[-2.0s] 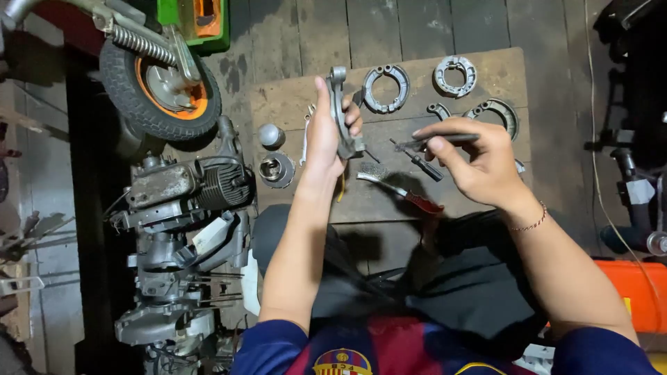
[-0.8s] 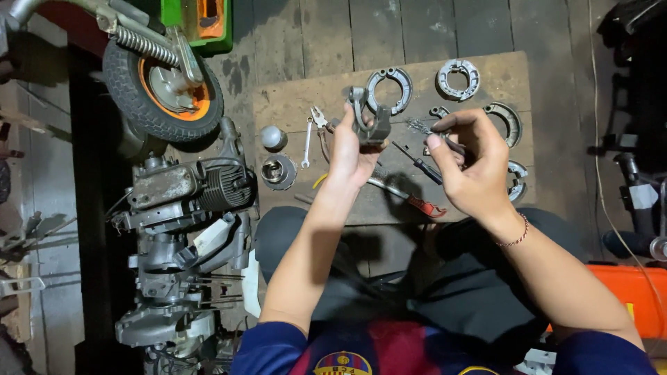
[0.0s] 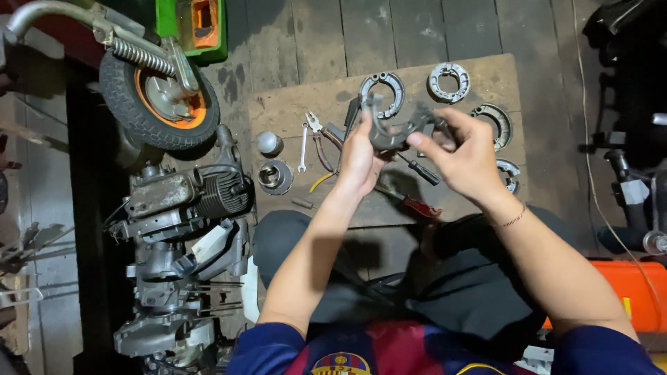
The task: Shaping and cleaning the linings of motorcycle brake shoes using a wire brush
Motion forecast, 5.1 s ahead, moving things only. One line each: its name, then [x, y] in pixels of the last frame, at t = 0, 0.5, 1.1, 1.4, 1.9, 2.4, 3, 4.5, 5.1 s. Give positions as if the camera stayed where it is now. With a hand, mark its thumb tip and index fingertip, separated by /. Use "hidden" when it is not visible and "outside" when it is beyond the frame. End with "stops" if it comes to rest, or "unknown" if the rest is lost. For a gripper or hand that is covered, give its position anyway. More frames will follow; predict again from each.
curved brake shoe with dark lining: [394, 138] [415, 134] [427, 129] [378, 126] [356, 138] [367, 135] [364, 150] hidden [386, 94]
wire brush with red handle: [402, 200] [402, 200] [402, 200] [402, 200] [402, 200] [398, 182] [401, 177] [433, 186] [491, 95]
thin dark metal file: [440, 127] hidden hidden hidden [449, 145] [413, 169] stops
left hand: [363, 106]/[383, 121] [397, 124]/[409, 146] [422, 143]/[426, 144] [371, 110]/[391, 127] [335, 103]/[352, 125] [350, 127]/[355, 165] [350, 135]/[345, 164] [378, 159]/[374, 183] [383, 105]/[383, 100]
right hand: [410, 136]/[420, 121] [445, 108]/[444, 118] [447, 93]/[448, 115] [470, 81]/[465, 105] [439, 152]/[447, 137] [414, 178]/[417, 161] [404, 177]/[417, 175] [426, 204]/[424, 218] [466, 118]/[460, 104]

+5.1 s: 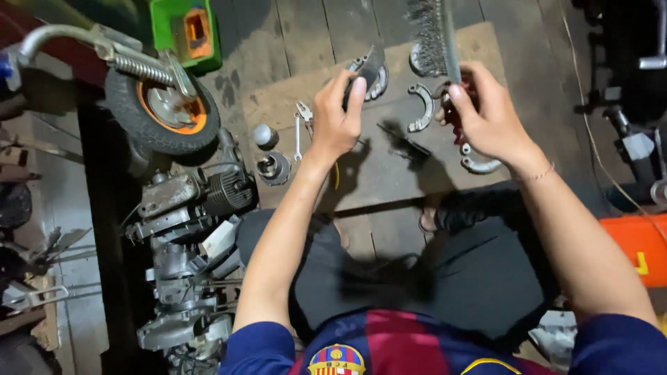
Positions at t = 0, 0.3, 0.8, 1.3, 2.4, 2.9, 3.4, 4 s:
curved brake shoe with dark lining: [364, 73] [345, 77] [338, 74] [349, 93] [364, 116] [350, 112] [351, 115] [363, 125]
wire brush with red handle: [451, 73] [395, 64] [346, 88] [319, 100] [350, 98] [372, 108] stops
left hand: [361, 85]/[361, 80] [343, 79]/[341, 83] [335, 72]/[330, 83] [342, 95]/[338, 105] [341, 128]/[346, 131] [336, 119]/[337, 125] [337, 125]/[339, 128] [355, 119]/[356, 131]
right hand: [455, 89]/[447, 73] [427, 47]/[429, 32] [401, 70]/[412, 73] [397, 89]/[411, 105] [408, 100]/[422, 119] [400, 111]/[418, 130] [394, 111]/[415, 134] [406, 103]/[422, 122]

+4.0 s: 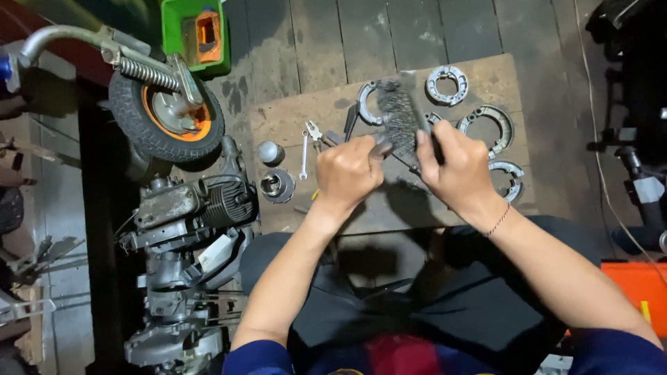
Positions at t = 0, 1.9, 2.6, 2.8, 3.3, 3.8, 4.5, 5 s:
curved brake shoe with dark lining: [379, 149] [365, 122] [360, 126] [365, 126] [371, 139] [380, 146] [380, 139] [360, 112]
left hand: [373, 142]/[371, 153] [356, 127]/[359, 135] [362, 134]/[360, 143] [351, 122]/[352, 138] [368, 134]/[366, 147] [366, 136]/[365, 146] [361, 134]/[359, 143] [351, 118]/[350, 133]

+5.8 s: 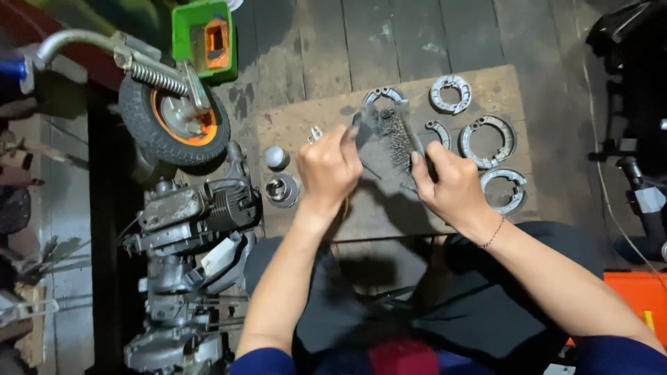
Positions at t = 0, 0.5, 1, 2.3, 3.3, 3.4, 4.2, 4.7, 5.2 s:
curved brake shoe with dark lining: [360, 125] [356, 131] [365, 132] [361, 125] [376, 147] [368, 132] [385, 159] [362, 129] [359, 125]
wire brush with red handle: [418, 149] [440, 134] [421, 151] [418, 151] [425, 151] [418, 154] [425, 146] [416, 151] [414, 150]
left hand: [358, 128]/[352, 143] [323, 131]/[346, 146] [355, 148]/[355, 155] [351, 143]/[354, 149] [359, 137]/[359, 152] [356, 136]/[357, 151] [369, 151]/[368, 157] [353, 135]/[352, 144] [355, 132]/[349, 148]
right hand: [418, 153]/[433, 170] [436, 140]/[447, 157] [422, 151]/[438, 168] [417, 150]/[435, 170] [418, 154]/[437, 175] [417, 153]/[435, 174] [422, 147]/[439, 170] [416, 153]/[433, 171] [414, 150]/[433, 169]

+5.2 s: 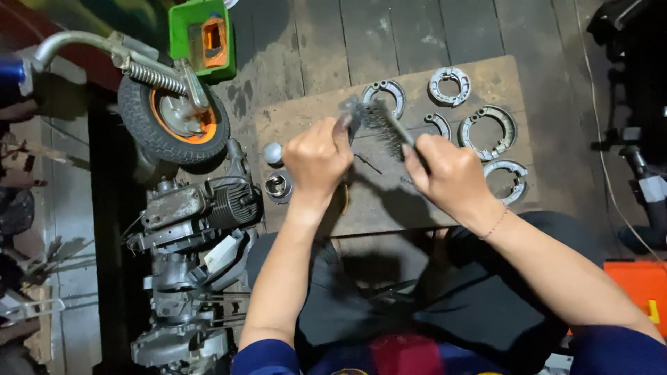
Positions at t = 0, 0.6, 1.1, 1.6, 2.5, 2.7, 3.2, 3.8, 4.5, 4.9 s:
curved brake shoe with dark lining: [351, 119] [354, 116] [380, 145] [376, 140] [384, 145] [387, 152] [404, 165] [372, 150] [363, 132] [359, 133]
wire brush with red handle: [409, 142] [409, 138] [424, 130] [419, 134] [427, 128] [430, 129] [437, 125] [444, 117] [442, 122] [442, 125]
left hand: [347, 125]/[343, 142] [351, 132]/[350, 144] [370, 138]/[362, 152] [389, 148]/[375, 164] [385, 145]/[374, 161] [376, 146]/[369, 163] [399, 154]/[383, 171] [358, 133]/[362, 162] [358, 131]/[365, 141] [333, 127]/[357, 148]
right hand: [409, 141]/[429, 160] [411, 139]/[429, 158] [419, 136]/[434, 154] [421, 132]/[432, 151] [427, 130]/[432, 148] [423, 133]/[430, 151] [433, 127]/[440, 148] [450, 105]/[457, 126] [439, 123]/[445, 141] [439, 122]/[448, 139]

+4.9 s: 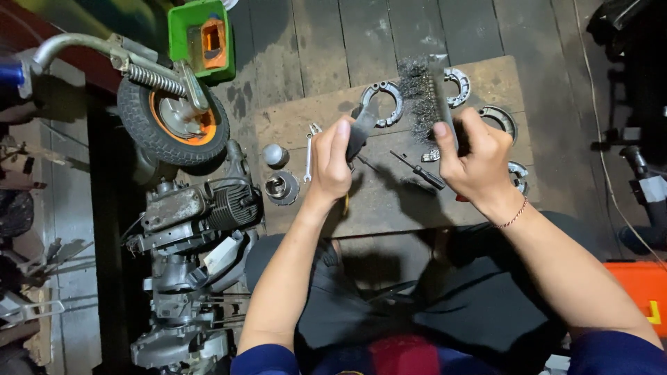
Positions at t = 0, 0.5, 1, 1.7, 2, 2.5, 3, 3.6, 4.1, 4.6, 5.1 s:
curved brake shoe with dark lining: [360, 129] [357, 122] [373, 153] [369, 139] [375, 133] [376, 134] [377, 138] [384, 142] [382, 135] [372, 127] [370, 126]
wire brush with red handle: [444, 121] [453, 113] [424, 136] [419, 142] [421, 136] [414, 138] [416, 150] [419, 138] [416, 142] [411, 145] [411, 144]
left hand: [333, 123]/[358, 144] [337, 110]/[345, 147] [365, 144]/[366, 155] [372, 138]/[365, 149] [373, 144]/[368, 147] [379, 135]/[366, 145] [384, 139]/[370, 147] [385, 146]/[372, 153] [388, 141]/[376, 152] [381, 125]/[365, 147] [376, 123]/[363, 143]
right hand: [441, 118]/[450, 135] [445, 117]/[450, 139] [424, 136]/[438, 159] [417, 130]/[430, 156] [421, 121]/[430, 148] [416, 121]/[419, 147] [420, 130]/[416, 160] [418, 120]/[411, 149] [420, 119]/[412, 145] [414, 121]/[407, 149] [413, 121]/[410, 149]

